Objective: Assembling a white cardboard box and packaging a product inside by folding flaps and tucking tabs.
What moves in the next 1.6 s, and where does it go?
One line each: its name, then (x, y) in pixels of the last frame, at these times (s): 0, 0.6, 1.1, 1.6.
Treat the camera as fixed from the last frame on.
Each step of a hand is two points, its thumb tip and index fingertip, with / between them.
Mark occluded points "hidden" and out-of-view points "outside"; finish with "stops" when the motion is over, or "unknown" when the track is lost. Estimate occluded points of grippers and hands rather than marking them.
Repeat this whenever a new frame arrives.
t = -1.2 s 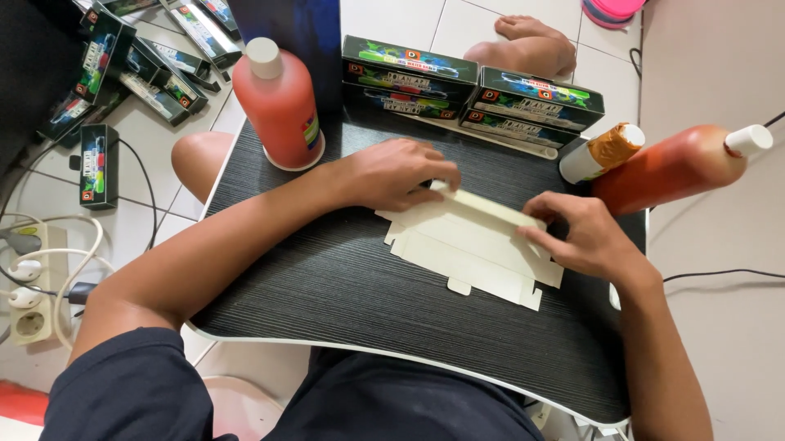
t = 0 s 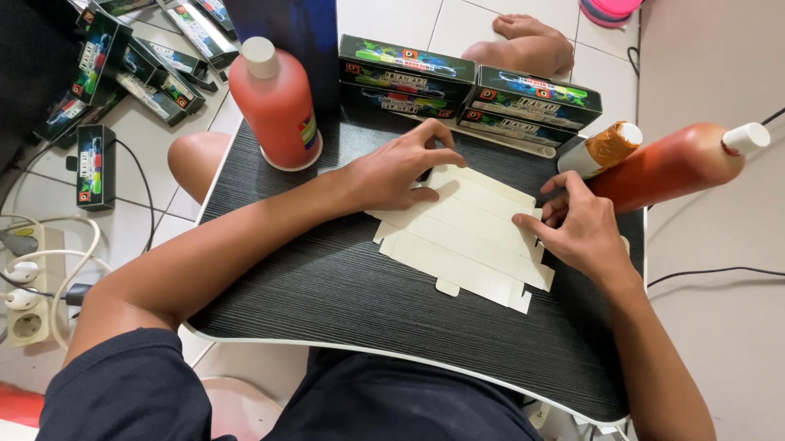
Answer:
left hand: (431, 196)/(460, 168) (432, 171)/(443, 172) (423, 181)/(435, 183) (428, 173)/(434, 180)
right hand: (520, 220)/(546, 197) (529, 217)/(525, 210) (537, 228)/(526, 209) (538, 221)/(529, 208)

